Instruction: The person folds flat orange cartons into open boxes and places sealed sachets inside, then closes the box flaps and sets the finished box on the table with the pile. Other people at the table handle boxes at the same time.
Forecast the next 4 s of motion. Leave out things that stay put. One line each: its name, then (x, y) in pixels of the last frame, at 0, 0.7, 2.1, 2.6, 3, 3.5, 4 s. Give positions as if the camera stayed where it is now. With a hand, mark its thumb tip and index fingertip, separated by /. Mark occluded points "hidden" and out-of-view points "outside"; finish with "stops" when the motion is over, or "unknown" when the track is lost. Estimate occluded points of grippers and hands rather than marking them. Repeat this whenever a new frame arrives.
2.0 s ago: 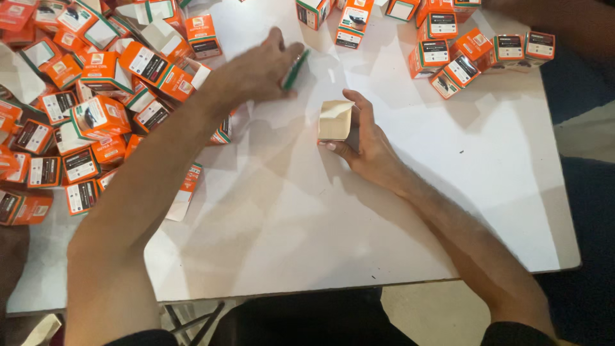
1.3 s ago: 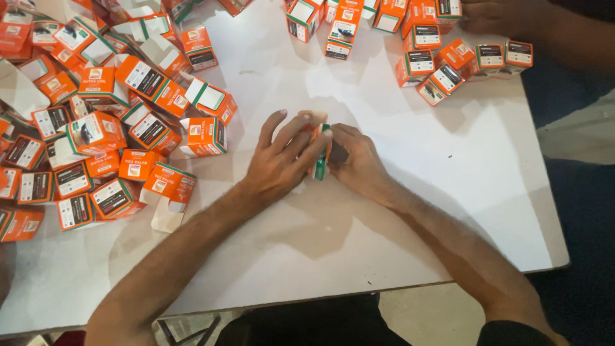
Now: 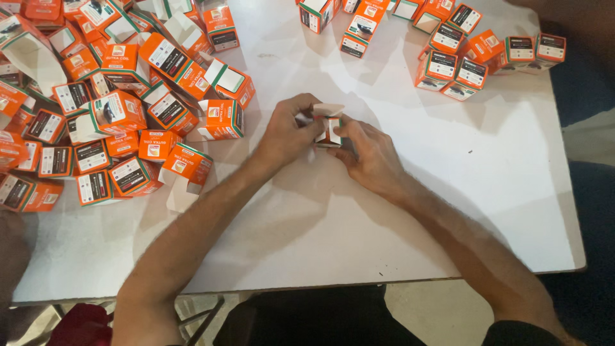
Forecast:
orange carton box: (328, 129) (331, 135) (415, 34) stops
orange carton box: hidden hidden (335, 118) (339, 131) (332, 111) (329, 114) (325, 123)
orange and green sachet: hidden hidden outside (330, 139) (335, 114) (328, 111) (321, 121)
left hand: (326, 124)/(331, 118) (326, 150)/(320, 145) (317, 9)/outside (327, 143)/(329, 130) (338, 130)/(334, 113) (335, 125)/(329, 111) (314, 126)/(331, 116)
right hand: (332, 152)/(340, 128) (334, 149)/(343, 129) (338, 139)/(344, 99) (336, 144)/(336, 114) (334, 145)/(336, 112) (332, 148)/(335, 114) (338, 150)/(330, 117)

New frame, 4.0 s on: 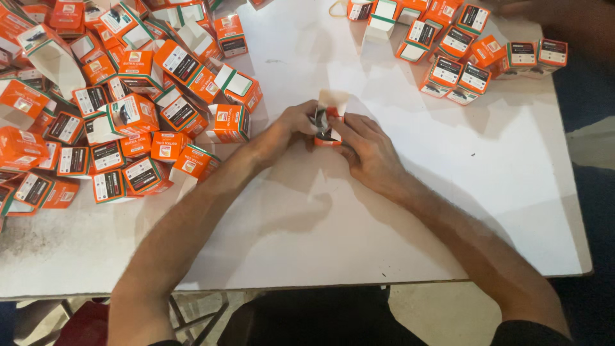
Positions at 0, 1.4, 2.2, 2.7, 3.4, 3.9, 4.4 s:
orange carton box: (329, 123) (336, 135) (431, 63) stops
orange carton box: hidden hidden (360, 103) (346, 109) (336, 119) (330, 124) (327, 126)
orange and green sachet: hidden hidden hidden (312, 6) (341, 128) (335, 129) hidden
left hand: (317, 126)/(334, 117) (335, 159)/(326, 148) (352, 75)/(363, 64) (313, 21)/outside (335, 142)/(337, 119) (324, 119)/(311, 98) (318, 115)/(326, 116)
right hand: (341, 151)/(333, 117) (336, 156)/(342, 123) (356, 117)/(376, 75) (342, 127)/(349, 94) (338, 149)/(341, 116) (336, 148)/(348, 106) (337, 148)/(331, 116)

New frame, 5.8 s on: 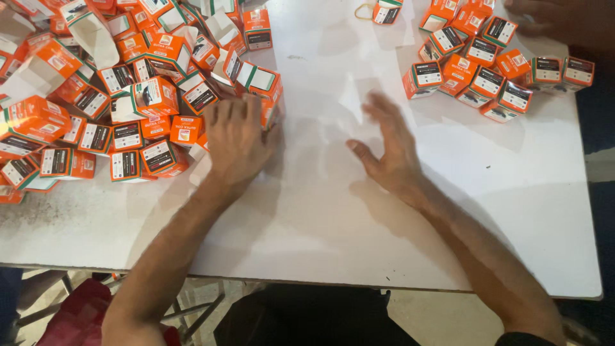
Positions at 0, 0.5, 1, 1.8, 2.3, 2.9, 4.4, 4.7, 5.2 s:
orange carton box: (245, 115) (386, 87) (357, 120) (352, 127) (350, 126) (346, 121) (353, 134) (355, 133) (429, 81)
orange carton box: hidden hidden hidden hidden (357, 85) (357, 85) (357, 85) (357, 85) (371, 91)
orange and green sachet: hidden hidden (358, 1) (359, 135) (357, 132) (343, 126) hidden hidden hidden
left hand: (277, 123)/(258, 99) (366, 84)/(398, 20) (357, 3)/outside (347, 142)/(347, 127) (350, 120)/(336, 99) (333, 119)/(349, 108) (348, 152)/(350, 140) (344, 153)/(353, 143) (373, 117)/(373, 107)
right hand: (353, 140)/(370, 97) (371, 123)/(379, 97) (363, 143)/(369, 103) (356, 152)/(356, 114) (357, 153)/(371, 110) (354, 152)/(354, 115) (352, 151)/(367, 123) (355, 155)/(359, 115) (388, 136)/(416, 82)

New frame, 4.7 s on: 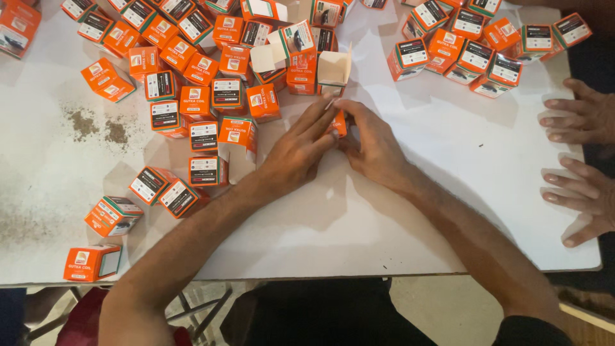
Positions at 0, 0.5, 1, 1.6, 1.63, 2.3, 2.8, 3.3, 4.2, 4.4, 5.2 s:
orange carton box: (335, 122) (408, 62) stops
orange carton box: (333, 72) (350, 77) (347, 113) (350, 120) (350, 121) (344, 119) (344, 136) (357, 106) (284, 59) (325, 104) (302, 121)
orange and green sachet: hidden hidden hidden hidden hidden hidden hidden outside (267, 127) (288, 152) (324, 86)
orange and green sachet: hidden hidden hidden hidden hidden hidden hidden hidden hidden (223, 100) (257, 117)
left hand: (326, 144)/(334, 133) (354, 104)/(352, 94) outside outside outside outside unknown
right hand: (338, 144)/(338, 103) (370, 122)/(394, 64) (341, 135)/(353, 94) (352, 143)/(354, 104) (351, 144)/(353, 104) (345, 146)/(350, 104) (344, 148)/(350, 121) (347, 130)/(357, 94) (286, 91)/(294, 45) (322, 125)/(329, 94) (302, 149)/(306, 105)

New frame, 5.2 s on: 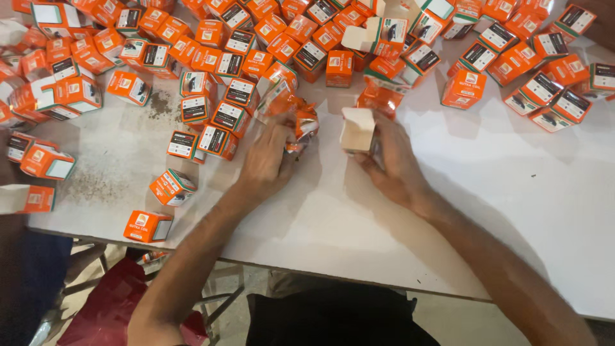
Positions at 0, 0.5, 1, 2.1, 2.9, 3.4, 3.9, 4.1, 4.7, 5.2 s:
orange carton box: (358, 134) (378, 176) (361, 167) (366, 172) (367, 175) (408, 150) (505, 125) stops
orange carton box: (386, 37) (386, 37) (386, 37) (386, 37) (386, 37) (386, 37) (416, 158) (415, 150) (401, 163) (392, 166)
orange and green sachet: (302, 127) (377, 184) (359, 171) (363, 173) hidden hidden hidden hidden hidden hidden
orange and green sachet: (381, 97) (381, 97) (381, 97) (381, 97) (381, 97) (381, 97) (381, 97) (389, 100) (397, 173) (387, 167)
left hand: (293, 151)/(291, 137) (358, 194)/(353, 188) (365, 189)/(371, 174) (348, 162)/(357, 160) (366, 192)/(367, 178) (364, 162)/(368, 141) (402, 136)/(409, 127) (392, 128)/(383, 89) (383, 181)/(389, 172) (394, 185)/(386, 165)
right hand: (353, 161)/(365, 119) (374, 192)/(378, 161) (367, 197)/(374, 162) (366, 194)/(374, 173) (370, 194)/(378, 172) (413, 171)/(418, 155) (418, 160)/(430, 129) (413, 160)/(430, 127) (409, 174)/(397, 130) (384, 189)/(388, 154)

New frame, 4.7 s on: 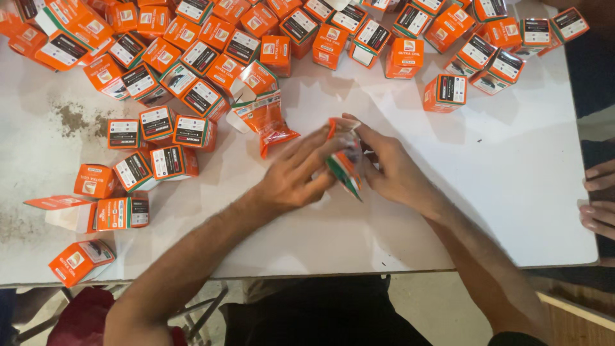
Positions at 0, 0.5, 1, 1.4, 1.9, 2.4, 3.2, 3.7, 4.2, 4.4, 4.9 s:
orange carton box: (446, 93) (446, 93) (446, 93) (446, 93) (446, 93) (446, 93) (447, 93) (459, 95) stops
orange carton box: (350, 146) (342, 149) (335, 147) (334, 147) (331, 145) (332, 150) (416, 83) (421, 84) stops
orange carton box: (255, 83) (255, 83) (255, 83) (255, 83) (255, 83) (255, 83) (255, 83) (310, 90) (329, 145) (334, 141) (336, 138)
orange and green sachet: (343, 159) (334, 153) (330, 150) (331, 150) hidden hidden hidden hidden hidden hidden hidden
orange and green sachet: (266, 121) (266, 121) (266, 121) (266, 121) (266, 121) (266, 121) (266, 121) (266, 121) (280, 128) (285, 126) (325, 154)
left hand: (333, 167)/(337, 158) (345, 169)/(335, 149) (326, 153)/(312, 127) (327, 142)/(315, 139) (329, 143)/(331, 142) (331, 173)/(332, 148) (263, 128)/(267, 109) (301, 106)/(304, 97) (264, 143)/(288, 115) (281, 141)/(290, 119) (323, 164)/(331, 147)
right hand: (361, 155)/(342, 111) (338, 174)/(338, 137) (338, 173)/(340, 141) (335, 173)/(342, 132) (337, 169)/(335, 142) (337, 168)/(353, 144) (379, 126)/(389, 92) (346, 161)/(364, 106) (337, 167)/(338, 128) (336, 167)/(340, 134) (336, 172)/(340, 134)

